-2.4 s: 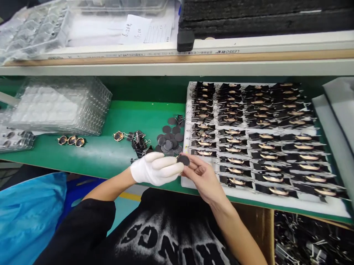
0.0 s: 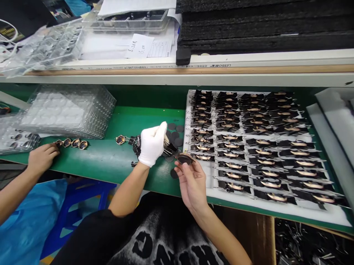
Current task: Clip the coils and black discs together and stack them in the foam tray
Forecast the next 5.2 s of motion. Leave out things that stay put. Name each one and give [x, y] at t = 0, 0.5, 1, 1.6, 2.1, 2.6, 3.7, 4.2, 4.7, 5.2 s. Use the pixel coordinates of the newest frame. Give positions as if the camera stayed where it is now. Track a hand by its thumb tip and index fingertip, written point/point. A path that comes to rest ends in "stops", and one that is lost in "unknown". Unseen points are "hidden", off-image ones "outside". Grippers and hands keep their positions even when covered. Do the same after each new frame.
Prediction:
gold ring with black discs: [186, 158] [181, 161] [192, 167] [172, 169] [184, 183] [191, 177] [201, 161] [203, 168] stops
black disc: hidden hidden hidden hidden hidden hidden [200, 174] [199, 173] [199, 185] [175, 183]
black disc: hidden hidden hidden hidden hidden hidden hidden hidden [168, 151] [117, 145]
black binder clip: [169, 149] [171, 156] [186, 174] [170, 173] [188, 194] [203, 178] [210, 161] [212, 169] stops
black binder clip: hidden hidden [150, 155] [165, 149] [177, 173] [177, 179] [191, 161] [193, 161] [196, 167] [196, 167]
left hand: [182, 123]/[181, 144] [176, 126]/[183, 146] [166, 155]/[158, 155] [171, 148]/[172, 150] [182, 184]/[171, 179] [181, 185]/[167, 182] [206, 170]/[194, 164] [210, 168]/[200, 161] [180, 157]/[177, 146] [138, 144]/[134, 139]
right hand: [196, 162]/[197, 159] [190, 166]/[193, 159] [207, 166]/[203, 165] [184, 173]/[182, 168] [193, 188]/[190, 186] [202, 185]/[199, 182] [229, 186]/[233, 182] [223, 184]/[215, 175] [219, 185]/[212, 183] [194, 184]/[186, 179]

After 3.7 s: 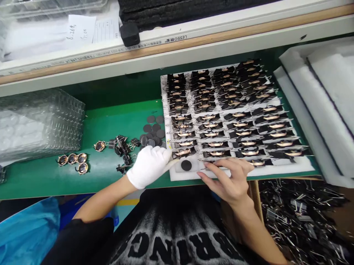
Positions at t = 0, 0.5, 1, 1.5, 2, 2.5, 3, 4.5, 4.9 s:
gold ring: [100, 146] [100, 146] [100, 146] [98, 156] [127, 190] [145, 185] [146, 180] [160, 193] [167, 173]
black disc: [186, 166] [186, 165] [187, 176] [160, 182] [137, 185] [151, 183] [153, 178] [167, 194] [171, 175]
black disc: hidden hidden [148, 152] [96, 158] hidden hidden hidden hidden hidden
black binder clip: [192, 151] [195, 158] stops
left hand: [191, 160]/[180, 157] [196, 157]/[185, 153] [162, 154]/[157, 144] [119, 150]/[114, 146] [154, 182]/[150, 169] [166, 179]/[162, 168] [166, 177]/[161, 181] [174, 190]/[156, 192] [171, 186]/[156, 194]
right hand: [215, 170]/[217, 165] [210, 169]/[201, 162] [206, 171]/[200, 170] [180, 178]/[170, 176] [164, 186]/[147, 187] [167, 179]/[164, 163] [164, 179]/[163, 171] [180, 187]/[177, 187] [182, 168]/[181, 167]

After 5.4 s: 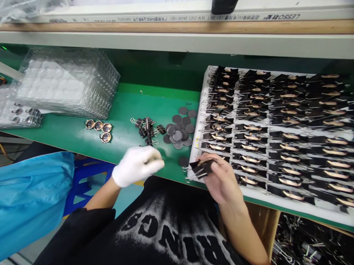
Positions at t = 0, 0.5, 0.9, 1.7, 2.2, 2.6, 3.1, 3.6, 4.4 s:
gold ring: [206, 165] [180, 172] [183, 178] [189, 173] [189, 177] [189, 179] [190, 185] [210, 180] [213, 159]
black disc: [207, 167] [181, 172] [184, 179] [191, 174] [189, 177] [189, 181] [191, 188] [211, 177] hidden
black binder clip: [198, 169] [182, 184] [188, 190] [194, 186] [200, 178] [200, 181] [201, 189] [221, 179] [222, 162]
black binder clip: [143, 153] [142, 156] [169, 168] [180, 164] [177, 178] [181, 180] [182, 187] [207, 182] [211, 161]
left hand: [172, 159]/[168, 160] [157, 159]/[160, 143] [181, 172]/[190, 157] [189, 174]/[174, 176] [180, 184]/[163, 184] [184, 188]/[166, 185] [188, 196]/[171, 188] [212, 183]/[198, 190] [214, 166]/[210, 155]
right hand: [223, 163]/[217, 161] [189, 171]/[185, 172] [191, 182]/[188, 185] [198, 175]/[195, 179] [200, 189]/[198, 183] [199, 195]/[198, 190] [205, 200]/[205, 199] [238, 188]/[234, 180] [244, 176]/[246, 174]

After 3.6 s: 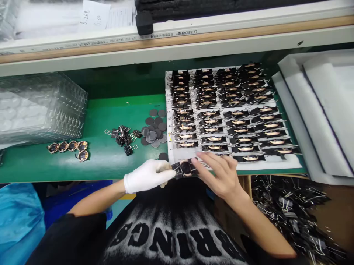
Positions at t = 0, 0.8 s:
gold ring: [186, 169] [188, 152]
black binder clip: [195, 166] [197, 152]
black binder clip: [178, 170] [180, 152]
left hand: [189, 172]/[179, 182] [191, 157]/[186, 150]
right hand: [211, 169]/[203, 163] [216, 158]/[216, 156]

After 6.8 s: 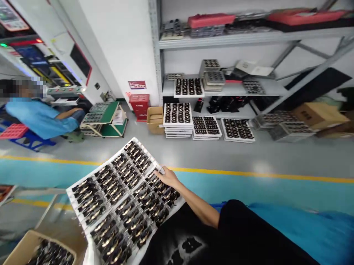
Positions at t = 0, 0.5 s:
white foam tray of clipped parts: [126, 200] [169, 145]
right hand: [170, 174]/[173, 172] [203, 139]/[204, 140]

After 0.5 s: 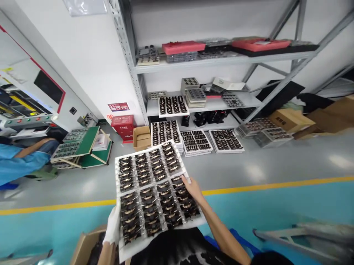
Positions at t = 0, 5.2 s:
right hand: [195, 179]/[197, 179] outside

